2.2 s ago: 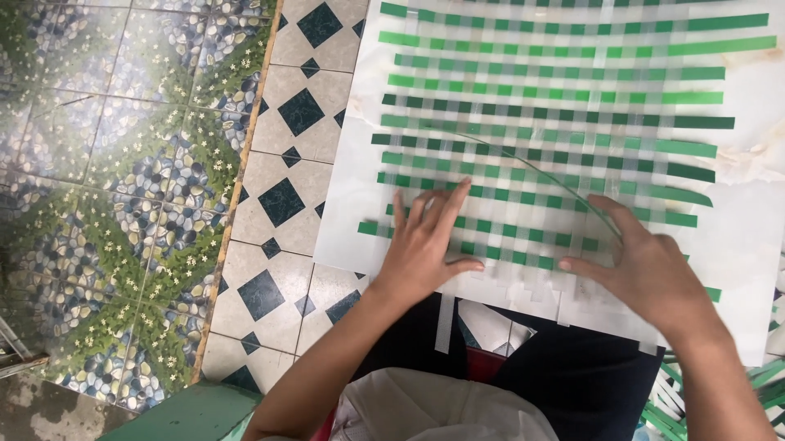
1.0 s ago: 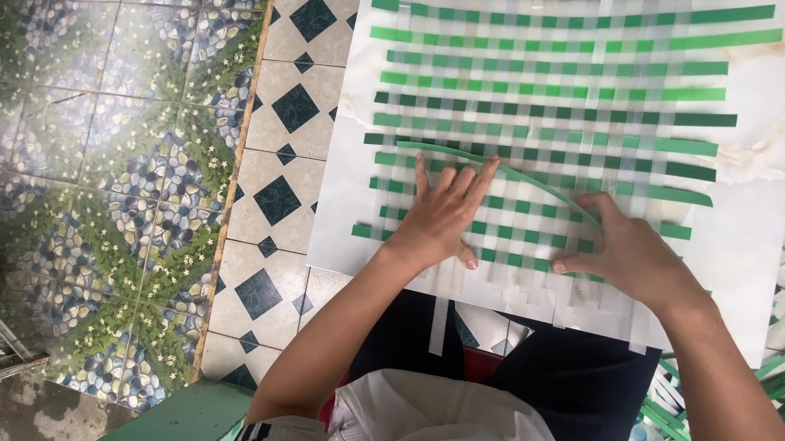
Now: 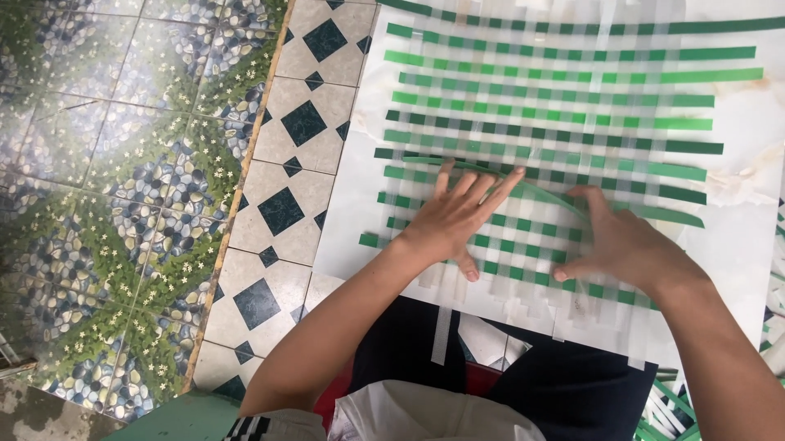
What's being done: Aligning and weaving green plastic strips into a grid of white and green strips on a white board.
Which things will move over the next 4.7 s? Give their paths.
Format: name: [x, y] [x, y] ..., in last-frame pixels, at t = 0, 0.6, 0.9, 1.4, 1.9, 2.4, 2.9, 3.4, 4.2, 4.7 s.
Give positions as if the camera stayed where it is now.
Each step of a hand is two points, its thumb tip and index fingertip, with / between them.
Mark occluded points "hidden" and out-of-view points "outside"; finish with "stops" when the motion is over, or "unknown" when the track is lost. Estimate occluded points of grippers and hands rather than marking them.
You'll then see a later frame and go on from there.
long green plastic strip: [534, 190] [536, 193] [533, 197] [533, 180] [533, 162] [524, 171] [510, 177] [517, 161] [548, 169] [771, 214]
left hand: [473, 281]/[518, 175] [474, 279]/[527, 174] [472, 281]/[522, 179] [494, 265]/[495, 166] [520, 217]/[499, 147] [512, 207]/[495, 160] [509, 202]/[493, 175] [517, 211]/[495, 171] [492, 182]/[491, 156] [479, 305]/[474, 247]
right hand: [550, 283]/[569, 201] [550, 280]/[566, 209] [548, 282]/[564, 210] [576, 246]/[592, 203] [538, 218]/[559, 173] [526, 245]/[558, 180] [526, 246]/[556, 187] [518, 240]/[555, 189] [553, 224]/[578, 187] [728, 332]/[716, 304]

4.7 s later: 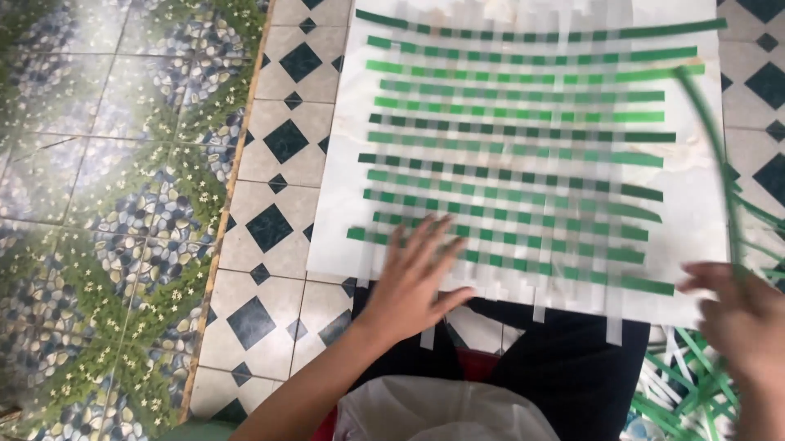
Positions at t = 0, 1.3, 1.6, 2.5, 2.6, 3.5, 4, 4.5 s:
long green plastic strip: [726, 184] [647, 184] [640, 186] [627, 184] [632, 180] [634, 157] [552, 246] [543, 241]
left hand: [474, 288]/[464, 235] [517, 297]/[523, 244] [517, 297]/[524, 246] [517, 296]/[524, 246] [517, 296]/[524, 246] [512, 300]/[507, 233] [465, 249]/[485, 228] [471, 252]/[458, 217]
right hand: [704, 296]/[691, 271] [631, 256]/[628, 280] [629, 254]/[625, 278] [632, 248]/[620, 262] [643, 246]/[622, 250] [664, 253]/[637, 255] [515, 245]/[520, 238] [508, 245]/[510, 236]

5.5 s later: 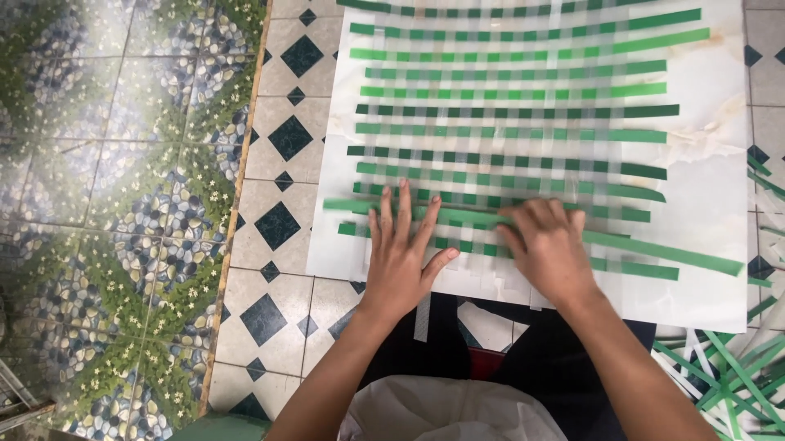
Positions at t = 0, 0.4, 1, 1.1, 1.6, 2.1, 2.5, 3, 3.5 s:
long green plastic strip: [534, 228] [549, 224] [573, 217] [549, 221] [504, 215] [502, 226] [494, 216] [498, 211] [521, 219]
woven mat of green and white strips: [505, 135] [505, 135] [502, 127] [498, 129] [492, 130] stops
left hand: [458, 251]/[439, 199] [463, 249]/[443, 191] [398, 209]/[417, 167] [405, 200]/[426, 161] [486, 286]/[465, 205] stops
right hand: [502, 228]/[504, 214] [761, 186]/[737, 183] [543, 294]/[543, 302] [522, 289]/[522, 305] [495, 277]/[493, 295] [490, 282]/[503, 305] [488, 281]/[494, 279] [492, 283]/[500, 285] [507, 296]/[512, 303]

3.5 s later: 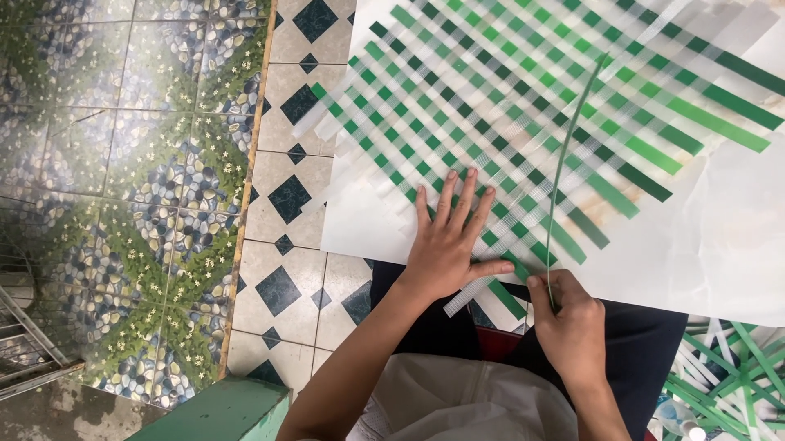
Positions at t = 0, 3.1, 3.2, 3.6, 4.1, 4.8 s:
long green plastic strip: [553, 202] hidden outside [618, 377] [608, 408] [663, 307]
left hand: [516, 269]/[492, 188] [546, 250]/[522, 173] [540, 231]/[522, 169] [518, 311]/[553, 284] [505, 355]/[510, 369] [520, 260]/[515, 237]

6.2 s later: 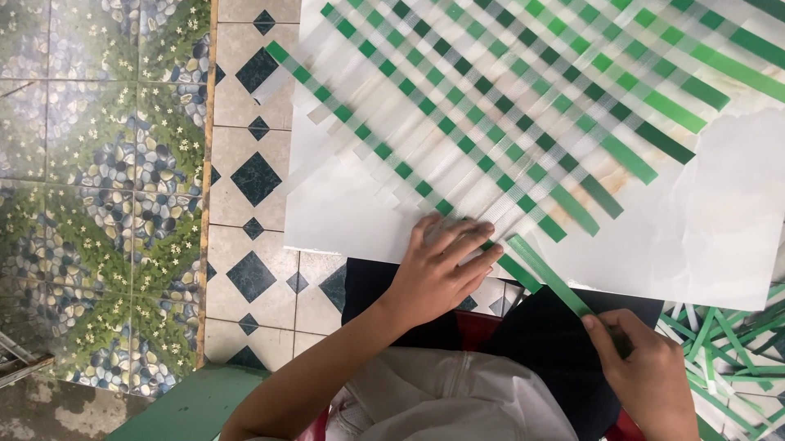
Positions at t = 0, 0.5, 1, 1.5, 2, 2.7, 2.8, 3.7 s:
long green plastic strip: [570, 300] [579, 325] [599, 310] [597, 255] [596, 254] [637, 245] [632, 243] [587, 264]
left hand: [491, 261]/[497, 250] [492, 264]/[499, 252] [495, 266]/[503, 250] [494, 264]/[499, 250] [491, 236]/[511, 223] [505, 224]/[507, 224] [500, 227]/[508, 221] [513, 236]/[511, 215]
right hand: [589, 324]/[597, 332] [599, 350]/[603, 348] [628, 346]/[632, 347] [618, 275]/[641, 282] [622, 263]/[674, 318] [692, 266]/[692, 287] [686, 271]/[697, 306] [610, 278]/[644, 312]

